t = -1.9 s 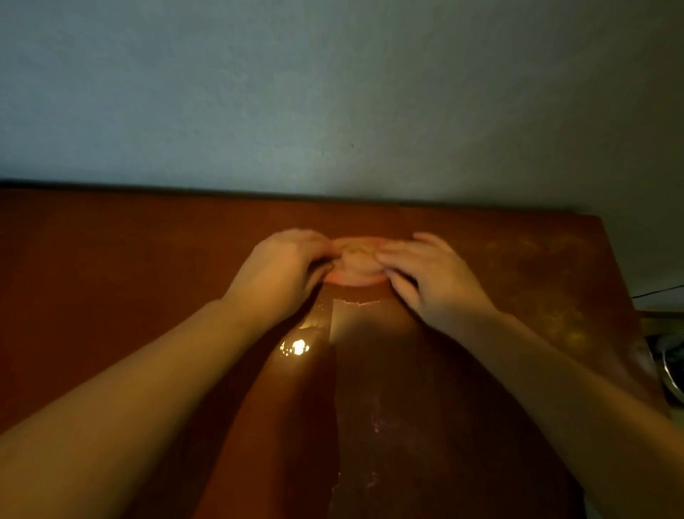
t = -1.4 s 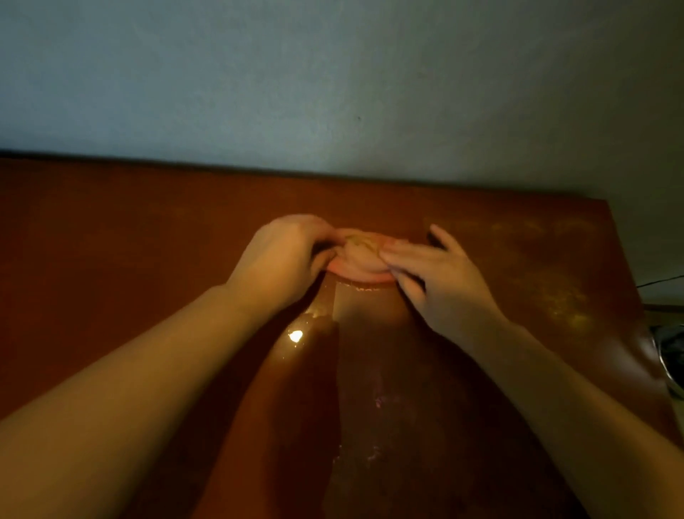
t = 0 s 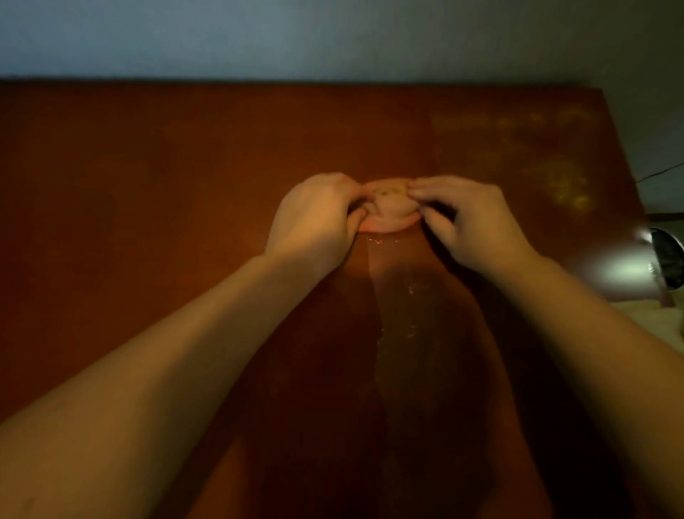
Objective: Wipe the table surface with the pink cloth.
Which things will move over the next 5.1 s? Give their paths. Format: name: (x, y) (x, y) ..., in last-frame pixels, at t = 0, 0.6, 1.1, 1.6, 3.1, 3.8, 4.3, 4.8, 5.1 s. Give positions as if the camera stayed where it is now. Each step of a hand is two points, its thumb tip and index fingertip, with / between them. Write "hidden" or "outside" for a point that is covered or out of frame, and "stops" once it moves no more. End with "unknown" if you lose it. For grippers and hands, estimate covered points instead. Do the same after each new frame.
pink cloth: (389, 205) (397, 207) (400, 235) (404, 251) (414, 303) (421, 367) (418, 393) (417, 404) (406, 366)
left hand: (365, 200)/(372, 185) (372, 208)/(378, 190) (372, 238)/(378, 220) (376, 255)/(381, 236) (383, 309)/(389, 293) (391, 377)/(399, 358) (385, 401)/(392, 382) (380, 413)/(392, 390) (373, 375)/(384, 355)
right hand: (425, 211)/(412, 196) (432, 211)/(416, 190) (433, 240)/(416, 215) (439, 256)/(420, 232) (446, 309)/(437, 296) (460, 375)/(450, 367) (452, 397)/(441, 385) (449, 419)/(438, 403) (436, 363)/(424, 359)

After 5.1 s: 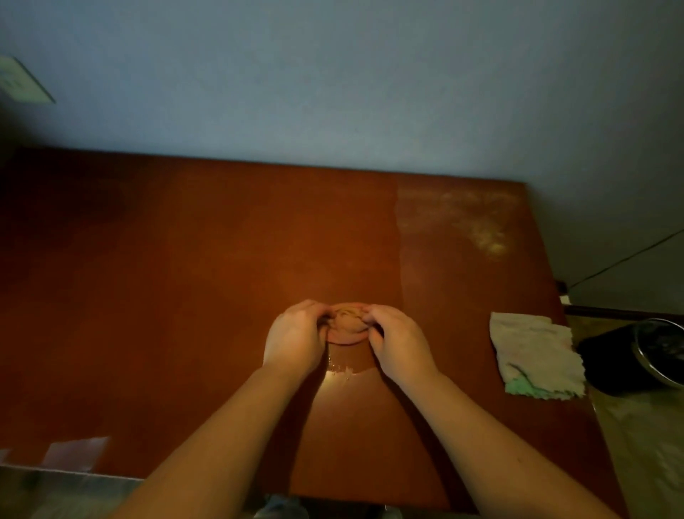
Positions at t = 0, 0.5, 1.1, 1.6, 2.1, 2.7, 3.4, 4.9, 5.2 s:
pink cloth: (347, 322) (345, 335) (345, 361) (341, 383) (330, 406) (324, 394) (323, 440) (354, 480) (378, 479)
left hand: (325, 321)/(334, 311) (324, 337)/(338, 324) (320, 360)/(332, 348) (317, 378)/(330, 366) (310, 401)/(319, 388) (308, 383)/(317, 373) (301, 442)/(308, 426) (354, 499)/(341, 493) (392, 499)/(373, 487)
right hand: (368, 326)/(361, 321) (366, 339)/(356, 335) (368, 373)/(359, 365) (363, 395)/(356, 382) (356, 425)/(348, 409) (349, 410)/(341, 393) (354, 457)/(346, 443) (359, 447)/(349, 455) (383, 445)/(368, 453)

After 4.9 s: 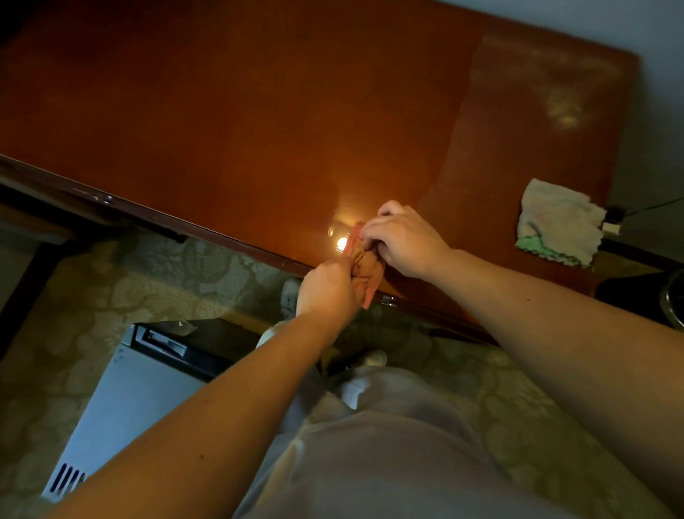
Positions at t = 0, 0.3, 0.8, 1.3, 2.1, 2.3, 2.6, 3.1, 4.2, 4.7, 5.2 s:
pink cloth: (364, 268) (384, 272) (381, 266) (393, 278) (417, 252) (412, 268) (428, 239) (430, 230) (440, 211) (449, 195) (458, 174)
left hand: (361, 279)/(352, 274) (391, 286)/(378, 278) (383, 252)/(407, 255) (386, 266)/(407, 254) (399, 257)/(419, 231) (387, 273)/(415, 248) (413, 241)/(427, 222) (412, 220)/(419, 216) (429, 211)/(438, 195) (428, 198)/(439, 183) (437, 178)/(446, 164)
right hand: (374, 246)/(365, 250) (394, 249)/(380, 253) (372, 293)/(377, 291) (400, 301)/(402, 287) (440, 267)/(438, 259) (435, 291)/(434, 284) (447, 258)/(448, 252) (448, 247)/(447, 239) (462, 227)/(458, 220) (469, 213)/(467, 203) (476, 188)/(473, 182)

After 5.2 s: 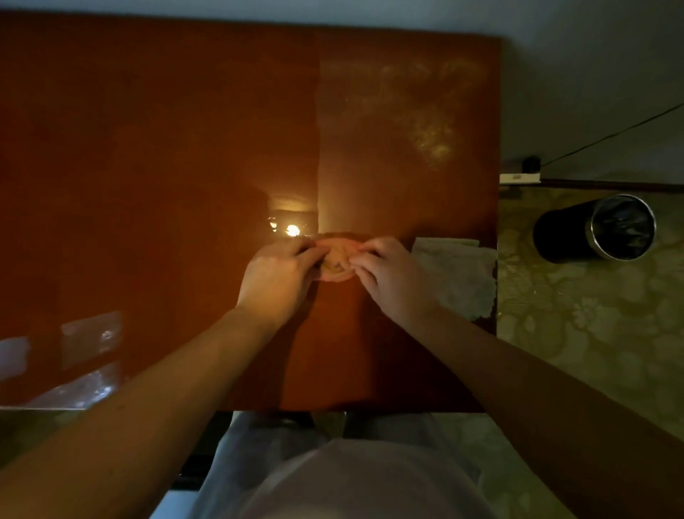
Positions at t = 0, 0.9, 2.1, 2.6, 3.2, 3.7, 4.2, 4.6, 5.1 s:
pink cloth: (336, 259) (333, 235) (330, 163) (333, 139) (332, 121) (330, 107) (332, 81) (334, 55) (340, 45)
left hand: (314, 271)/(320, 250) (316, 242)/(326, 222) (308, 170)/(316, 151) (310, 143)/(316, 125) (309, 127)/(314, 109) (310, 111)/(316, 94) (313, 84)/(318, 65) (315, 55)/(318, 37) (322, 37)/(329, 20)
right hand: (358, 271)/(355, 262) (360, 248)/(354, 239) (359, 169)/(352, 159) (361, 146)/(351, 134) (355, 125)/(347, 111) (356, 115)/(348, 101) (357, 88)/(349, 73) (358, 62)/(347, 47) (358, 58)/(353, 44)

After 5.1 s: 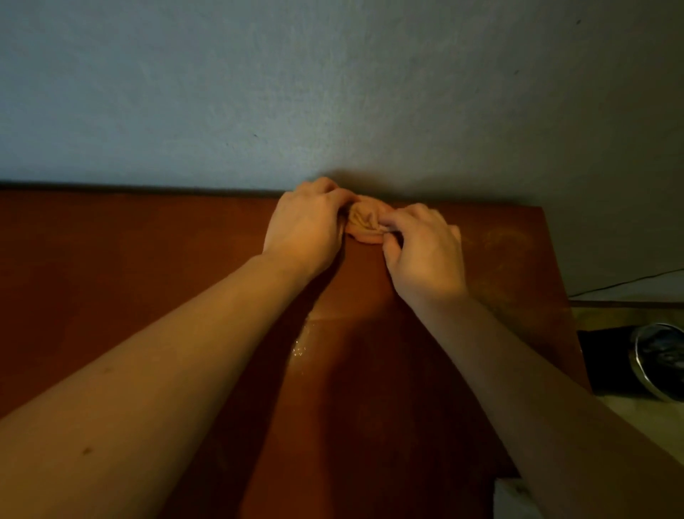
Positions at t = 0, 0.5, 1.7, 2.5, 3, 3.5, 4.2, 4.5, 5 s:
pink cloth: (366, 218) (376, 220) (429, 227) (435, 236) (436, 239) (441, 276) (453, 297) (447, 322) (456, 351)
left hand: (345, 211)/(352, 193) (368, 227)/(369, 204) (417, 239)/(434, 218) (416, 233)/(424, 210) (413, 245)/(417, 226) (420, 285)/(422, 264) (433, 302)/(436, 276) (425, 324)/(431, 301) (433, 348)/(441, 327)
right hand: (389, 232)/(381, 216) (387, 245)/(385, 229) (489, 237)/(475, 228) (456, 244)/(448, 227) (461, 244)/(453, 230) (466, 275)/(455, 257) (478, 308)/(468, 295) (476, 336)/(464, 317) (485, 360)/(471, 339)

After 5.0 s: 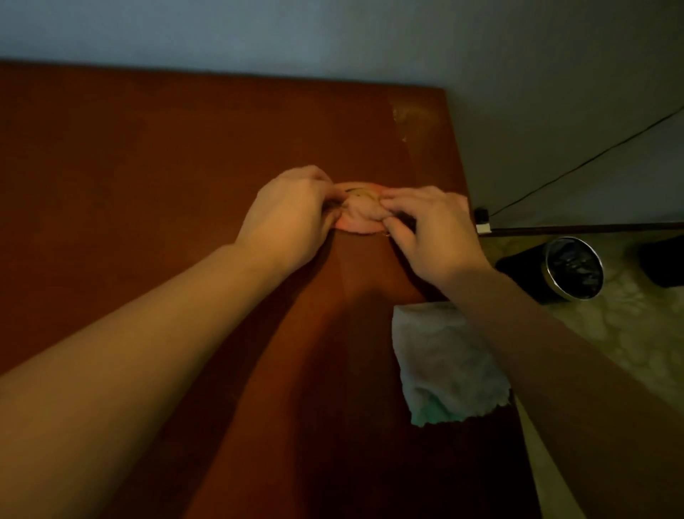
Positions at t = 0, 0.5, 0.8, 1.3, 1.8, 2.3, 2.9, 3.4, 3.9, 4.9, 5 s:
pink cloth: (361, 208) (367, 231) (371, 244) (373, 261) (366, 289) (378, 281) (399, 289) (390, 327) (359, 322) (358, 380) (361, 408)
white and green cloth: (449, 363) (449, 363) (449, 363) (449, 363) (449, 363) (449, 363) (449, 363) (465, 351) (479, 342) stops
left hand: (338, 202)/(346, 186) (343, 227)/(348, 209) (350, 245)/(352, 228) (348, 267)/(351, 247) (342, 293)/(345, 271) (365, 285)/(372, 255) (382, 296)/(402, 270) (375, 337)/(393, 301) (340, 326)/(355, 291) (336, 384)/(343, 362) (339, 415)/(345, 391)
right hand: (386, 213)/(376, 199) (395, 238)/(384, 222) (398, 248)/(384, 233) (399, 262)/(385, 245) (392, 292)/(377, 276) (404, 289)/(382, 270) (452, 341)/(448, 334) (461, 321)/(447, 296) (378, 336)/(365, 318) (391, 388)/(366, 372) (396, 418)/(369, 399)

